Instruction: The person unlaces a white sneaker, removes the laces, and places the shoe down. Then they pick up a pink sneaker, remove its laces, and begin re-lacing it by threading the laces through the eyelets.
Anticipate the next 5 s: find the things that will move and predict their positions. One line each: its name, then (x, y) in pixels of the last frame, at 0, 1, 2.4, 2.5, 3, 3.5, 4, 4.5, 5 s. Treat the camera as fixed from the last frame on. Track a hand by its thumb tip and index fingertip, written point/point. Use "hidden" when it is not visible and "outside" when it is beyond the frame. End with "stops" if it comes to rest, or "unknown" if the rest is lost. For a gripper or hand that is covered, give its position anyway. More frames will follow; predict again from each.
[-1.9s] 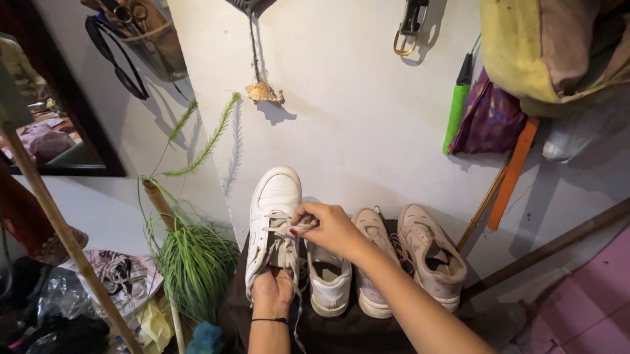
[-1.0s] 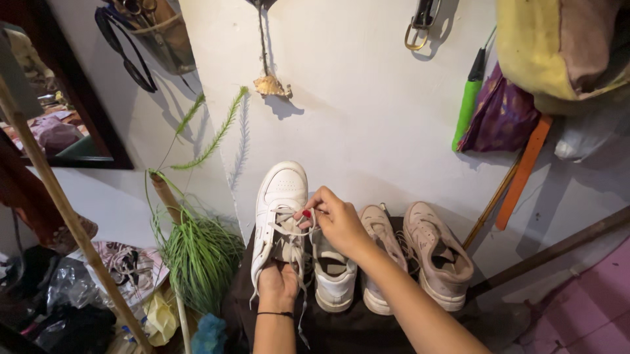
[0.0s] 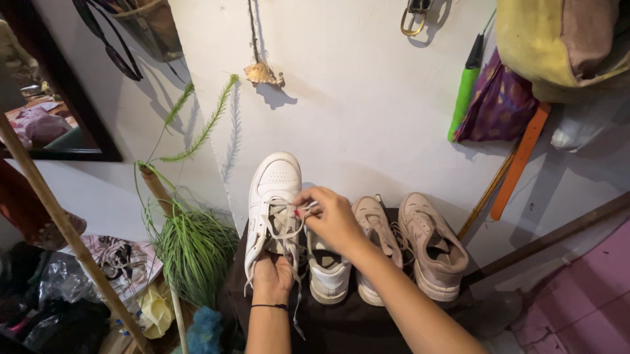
white shoelace: (286, 218) (288, 220) (278, 233) (276, 244) (287, 223) (284, 220) (289, 217) (282, 220) (282, 219)
left hand: (259, 234)/(267, 223) (261, 230)/(267, 219) (263, 226)/(277, 215) (264, 228)/(275, 216) (265, 226)/(273, 214) stops
right hand: (300, 212)/(297, 202) (311, 203)/(312, 201) (289, 231)/(271, 225) (285, 241)/(268, 238) (298, 221)/(294, 210) (285, 222)/(295, 212) (289, 207)/(287, 215) (300, 239)/(291, 223) (337, 235)/(337, 226)

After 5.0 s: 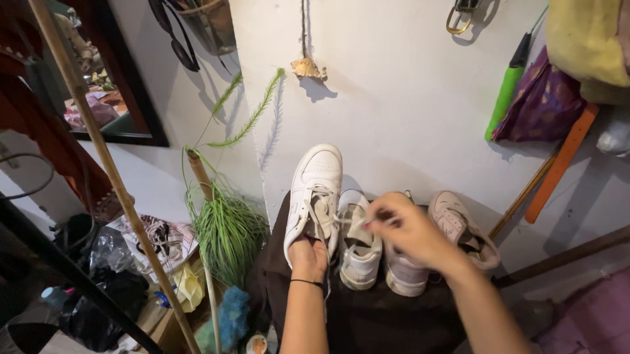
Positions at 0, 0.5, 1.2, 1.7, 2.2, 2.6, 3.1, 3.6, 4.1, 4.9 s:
right hand: (370, 227)/(370, 219) (375, 220)/(377, 204) (327, 209)/(329, 208) (324, 181)/(314, 191) (333, 207)/(330, 194) (323, 209)/(328, 206) (306, 159)/(302, 166) (329, 217)/(331, 208) (313, 208)/(318, 203) (343, 183)/(337, 179)

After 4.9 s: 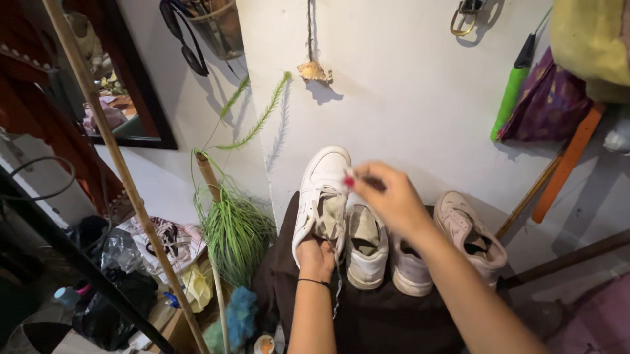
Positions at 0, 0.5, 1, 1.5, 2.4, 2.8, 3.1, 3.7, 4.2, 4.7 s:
white shoelace: (327, 202) (327, 205) (328, 211) (336, 203) (323, 214) (324, 210) (320, 213) (340, 206) (329, 214) (331, 212)
right hand: (348, 182)/(342, 178) (334, 203)/(335, 197) (328, 207)/(332, 201) (358, 175)/(355, 187) (318, 205)/(322, 201) (315, 212)/(321, 200) (322, 216)/(326, 215) (398, 222)/(393, 217) (327, 207)/(330, 201) (345, 227)/(350, 223)

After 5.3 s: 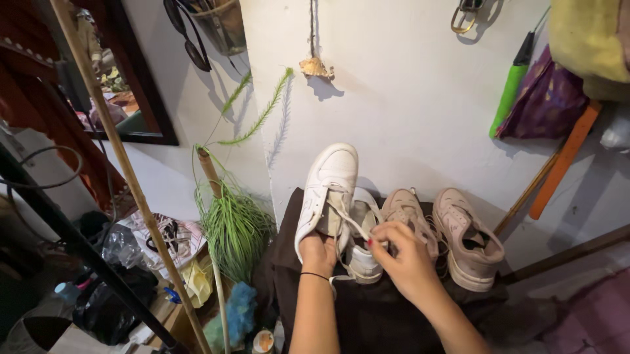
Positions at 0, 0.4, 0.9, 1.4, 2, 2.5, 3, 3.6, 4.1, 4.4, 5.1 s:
white sneaker: (326, 205) (323, 205) (318, 206) (310, 203) (315, 206) (322, 204) (325, 206) stops
white shoelace: (344, 213) (331, 202) (325, 199) (325, 211) (332, 209) (330, 191) (328, 193) (331, 190) (328, 193) (326, 192) (318, 192)
left hand: (311, 213)/(316, 204) (312, 212)/(316, 202) (308, 216)/(313, 206) (296, 211)/(306, 203) (302, 215)/(308, 209) (309, 214)/(315, 202) (326, 240)/(324, 251) (328, 193)/(324, 180) (325, 195)/(320, 192) (323, 190)/(319, 197) (278, 183)/(283, 180)
right hand: (372, 245)/(374, 242) (324, 210)/(331, 198) (318, 205)/(321, 200) (331, 220)/(328, 217) (342, 222)/(330, 208) (339, 227)/(352, 195) (343, 222)/(351, 189) (344, 223)/(344, 191) (344, 227)/(347, 191) stops

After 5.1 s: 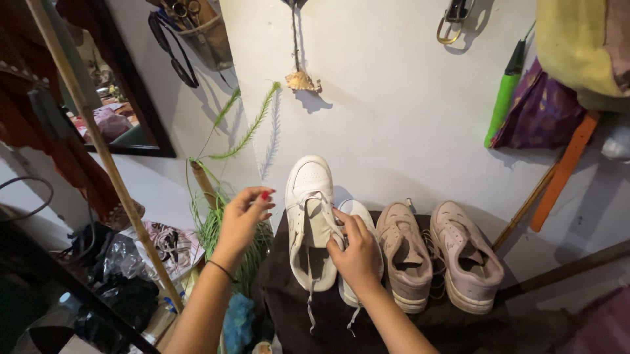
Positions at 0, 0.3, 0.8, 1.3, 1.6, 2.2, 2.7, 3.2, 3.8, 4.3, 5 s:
white shoelace: (306, 206) (302, 206) (304, 201) (309, 201) (301, 199) (303, 194) (302, 199) (304, 206) (306, 203) (308, 212) (297, 195)
left hand: (264, 197)/(270, 193) (280, 215)/(275, 204) (289, 195)/(290, 192) (296, 188)/(294, 185) (285, 215)/(281, 199) (289, 194)/(288, 190) (273, 169)/(268, 162) (293, 208)/(291, 204) (295, 198)/(292, 209) (282, 204)/(289, 198) (274, 178)/(274, 174)

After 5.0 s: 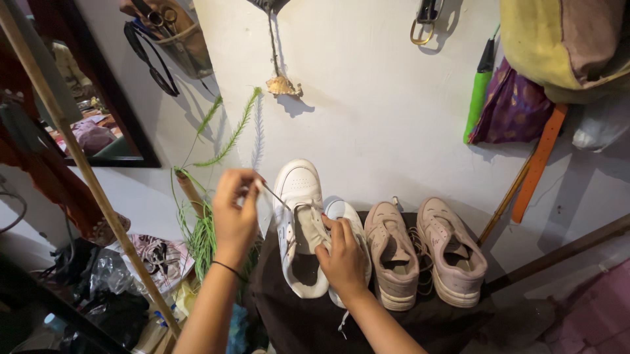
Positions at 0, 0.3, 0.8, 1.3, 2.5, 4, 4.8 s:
white shoelace: (281, 201) (264, 194) (287, 218) (314, 212) (297, 195) (278, 230) (307, 212)
left hand: (256, 184)/(257, 180) (202, 156)/(202, 147) (236, 209)/(248, 189) (315, 205)/(304, 205) (292, 173)/(288, 179) (166, 216)/(193, 234) (306, 203)/(301, 208)
right hand: (322, 243)/(325, 221) (321, 243)/(324, 219) (322, 244)/(327, 220) (325, 246)/(326, 221) (320, 245)/(318, 218) (316, 257)/(316, 225) (321, 247)/(317, 226)

